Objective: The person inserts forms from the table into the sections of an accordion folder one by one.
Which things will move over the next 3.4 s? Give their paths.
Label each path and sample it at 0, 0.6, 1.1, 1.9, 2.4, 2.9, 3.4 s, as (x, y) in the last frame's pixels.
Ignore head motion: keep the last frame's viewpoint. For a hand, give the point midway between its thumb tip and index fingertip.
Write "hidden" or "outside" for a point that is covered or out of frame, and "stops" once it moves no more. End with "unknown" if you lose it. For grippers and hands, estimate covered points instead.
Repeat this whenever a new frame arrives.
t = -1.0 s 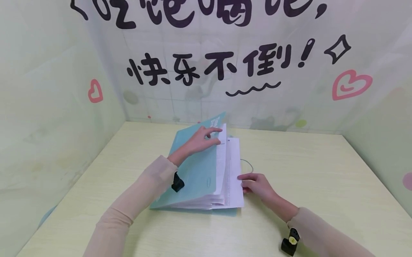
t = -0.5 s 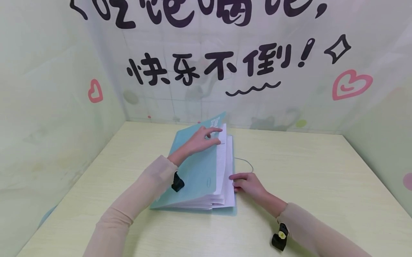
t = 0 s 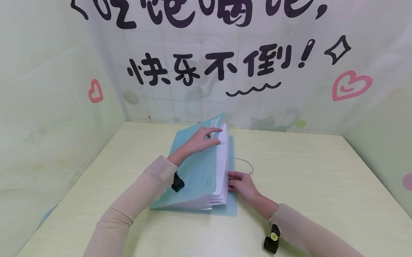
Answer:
left hand: (216, 135) (216, 135) (217, 138) (223, 147) (226, 153) (226, 156) (223, 163)
right hand: (222, 177) (221, 177) (231, 173) (251, 164) (262, 159) (275, 152) (287, 146)

